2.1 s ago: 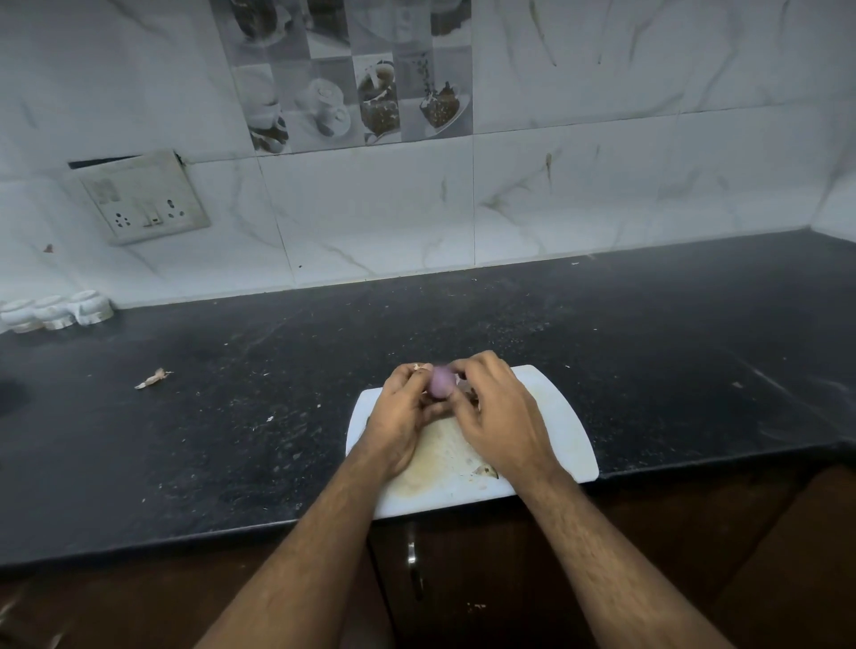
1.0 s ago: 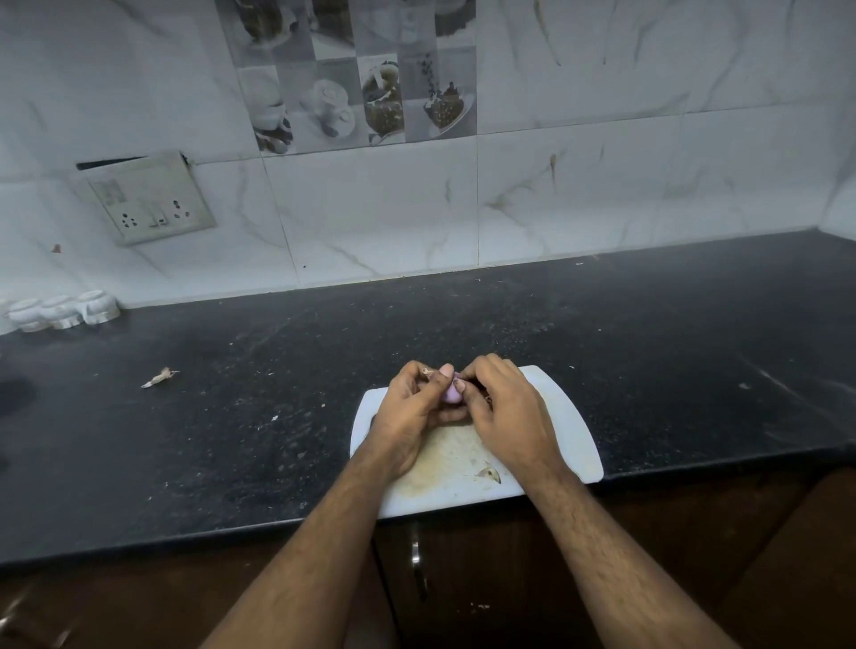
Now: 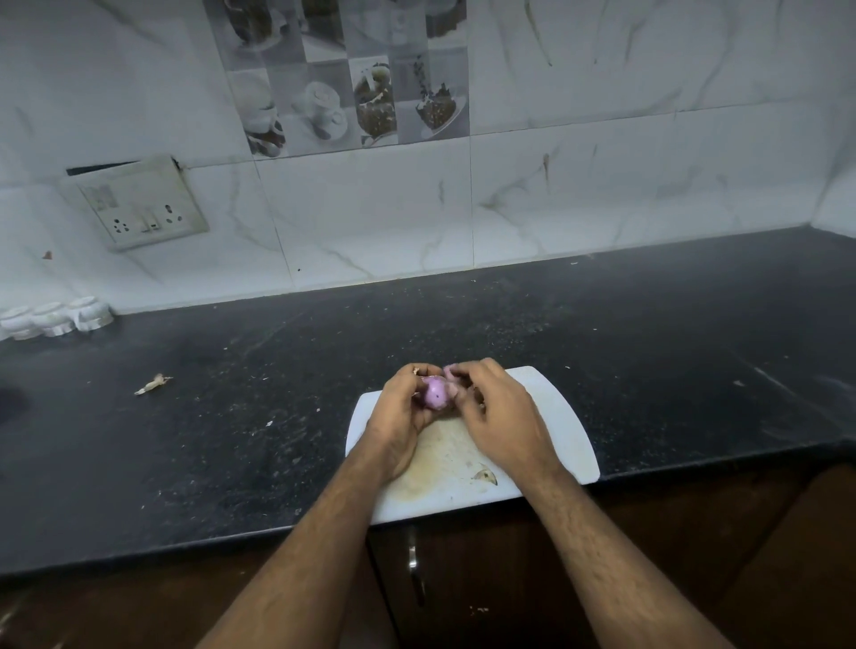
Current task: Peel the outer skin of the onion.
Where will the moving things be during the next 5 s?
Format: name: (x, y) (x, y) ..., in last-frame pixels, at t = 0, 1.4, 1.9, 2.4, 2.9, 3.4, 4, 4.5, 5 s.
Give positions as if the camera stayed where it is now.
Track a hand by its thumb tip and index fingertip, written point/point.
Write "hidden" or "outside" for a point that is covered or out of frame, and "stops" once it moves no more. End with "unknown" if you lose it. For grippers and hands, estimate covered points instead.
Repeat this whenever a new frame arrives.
left hand: (426, 385)/(443, 379) (444, 378)/(445, 370) stops
right hand: (452, 382)/(453, 370) (468, 378)/(475, 385) (458, 379)/(462, 380) (461, 386)/(462, 386) (458, 386)/(458, 386) (467, 387)/(470, 389) (457, 382)/(463, 384) (481, 372)/(478, 376) (487, 370)/(486, 378)

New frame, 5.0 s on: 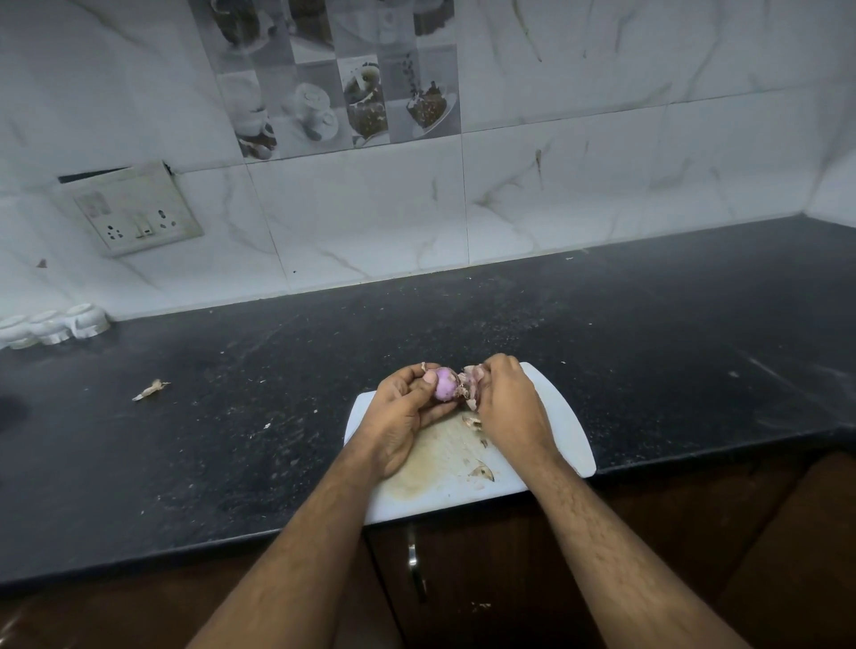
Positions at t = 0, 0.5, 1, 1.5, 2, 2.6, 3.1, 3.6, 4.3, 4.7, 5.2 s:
right hand: (481, 367)/(482, 375) (460, 380)/(456, 377) (456, 383)/(450, 378) (463, 382)/(461, 381) (452, 390)/(454, 374) (444, 385)/(454, 377) (456, 380)/(448, 363) (451, 379)/(455, 381) (478, 377)/(465, 358) (452, 378)/(460, 384) (453, 377)/(461, 380)

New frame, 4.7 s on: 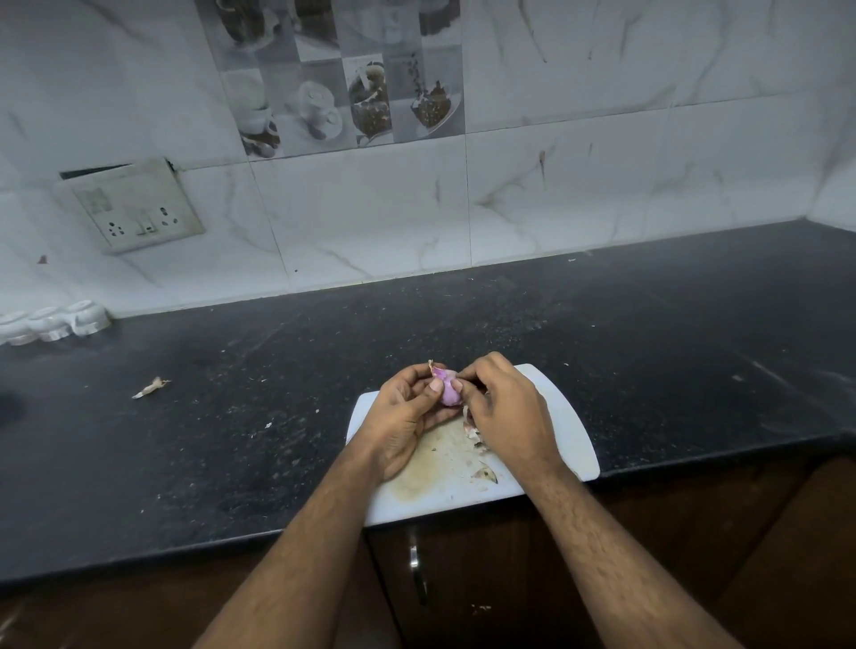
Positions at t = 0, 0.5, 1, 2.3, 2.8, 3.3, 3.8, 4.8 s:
right hand: (456, 379)/(464, 385) (456, 378)/(464, 381) (476, 398)/(477, 379) (460, 381)/(459, 378) (457, 387)/(463, 389) (461, 393)/(471, 395) (455, 382)/(459, 378) (473, 377)/(465, 373)

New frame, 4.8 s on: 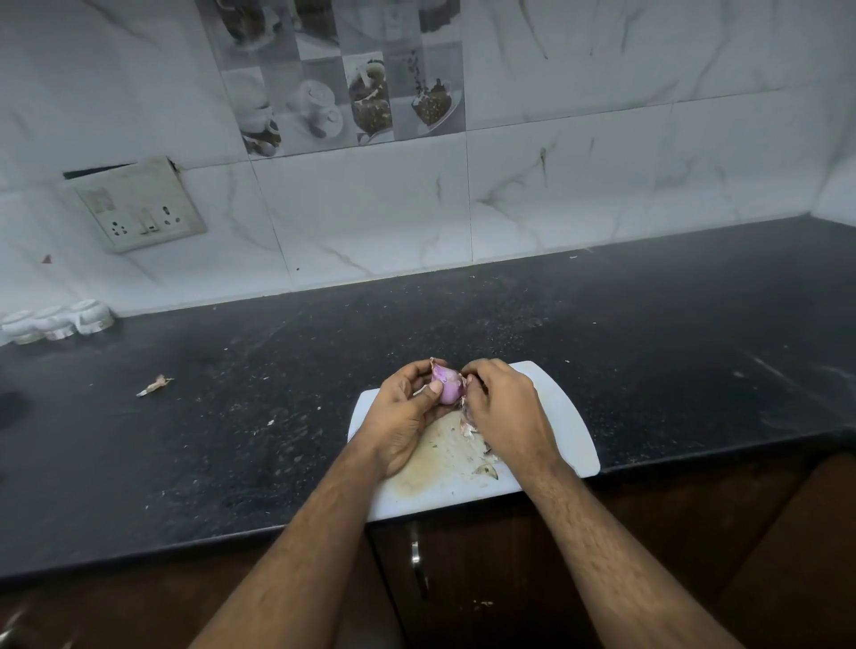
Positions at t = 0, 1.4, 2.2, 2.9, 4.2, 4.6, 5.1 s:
left hand: (442, 383)/(447, 367) (442, 383)/(451, 370) (438, 380)/(451, 372) (440, 379)/(455, 377) (437, 378)/(454, 379) (427, 372)/(448, 374) (427, 369)/(442, 371)
right hand: (473, 374)/(466, 370) (455, 387)/(457, 380) (455, 388)/(446, 363) (461, 384)/(447, 369) (456, 383)/(449, 377) (468, 381)/(461, 379) (437, 394)/(444, 372)

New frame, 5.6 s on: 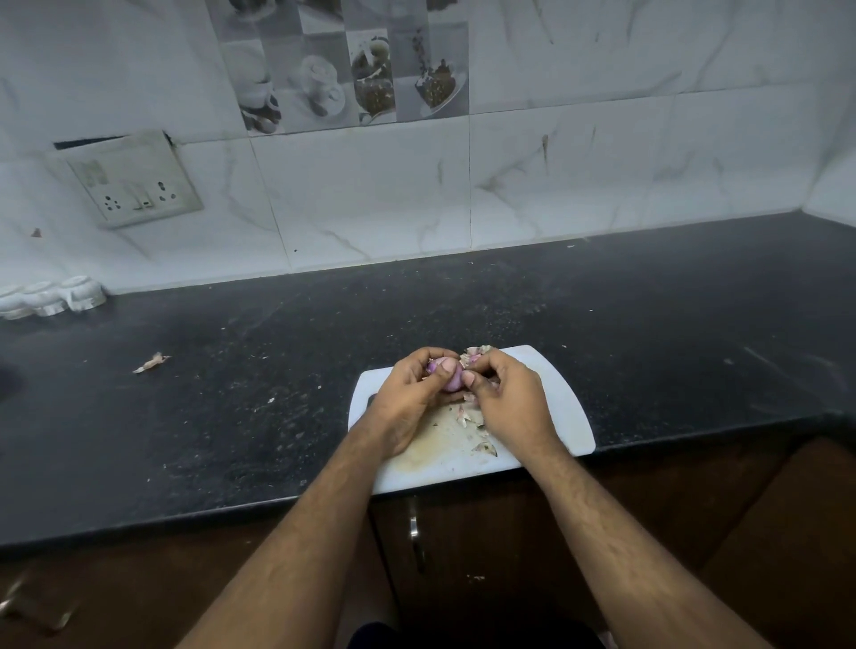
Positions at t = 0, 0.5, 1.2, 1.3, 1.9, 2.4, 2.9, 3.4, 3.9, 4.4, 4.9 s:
left hand: (453, 363)/(459, 363) (446, 355)/(456, 361) (429, 362)/(439, 361) (431, 363)/(440, 362) (432, 363)/(440, 363) (433, 362)/(441, 363) (442, 367)/(444, 364) (435, 356)/(439, 358) (444, 346)/(452, 359) stops
right hand: (467, 374)/(466, 374) (478, 361)/(474, 358) (454, 372)/(452, 373) (454, 374)/(452, 375) (455, 375)/(448, 377) (454, 375)/(449, 379) (456, 380)/(454, 384) (474, 354)/(467, 362) (457, 367)/(459, 353) (458, 371)/(457, 363) (463, 370)/(457, 361)

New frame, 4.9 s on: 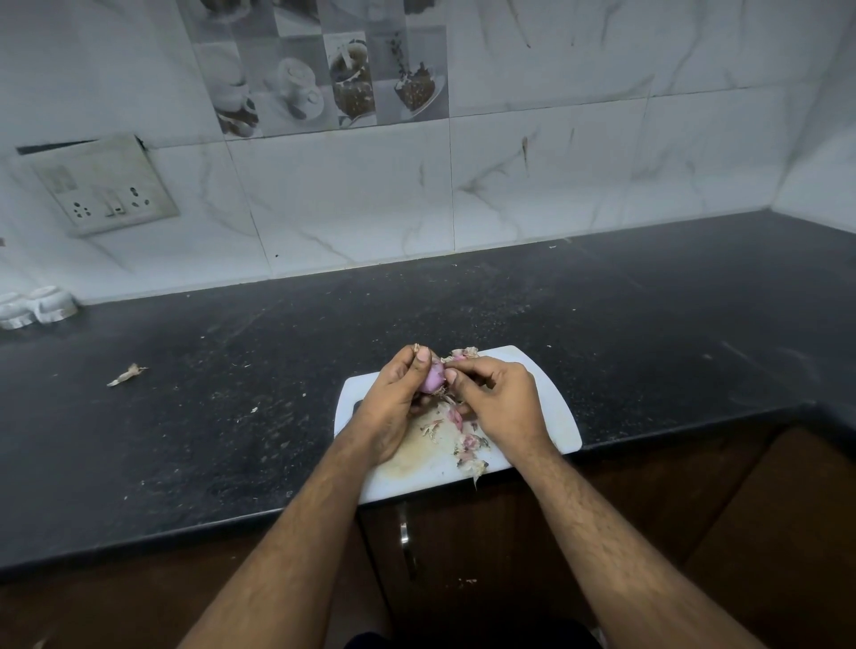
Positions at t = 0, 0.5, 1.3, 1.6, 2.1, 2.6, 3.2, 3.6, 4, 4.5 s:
right hand: (449, 373)/(444, 364) (443, 372)/(444, 368) (448, 372)/(443, 370) (447, 373)/(442, 367) (446, 367)/(450, 364) (451, 368)/(447, 368) (469, 369)/(461, 362) (454, 355)/(450, 356) (453, 369)/(450, 363) (448, 366)/(448, 362)

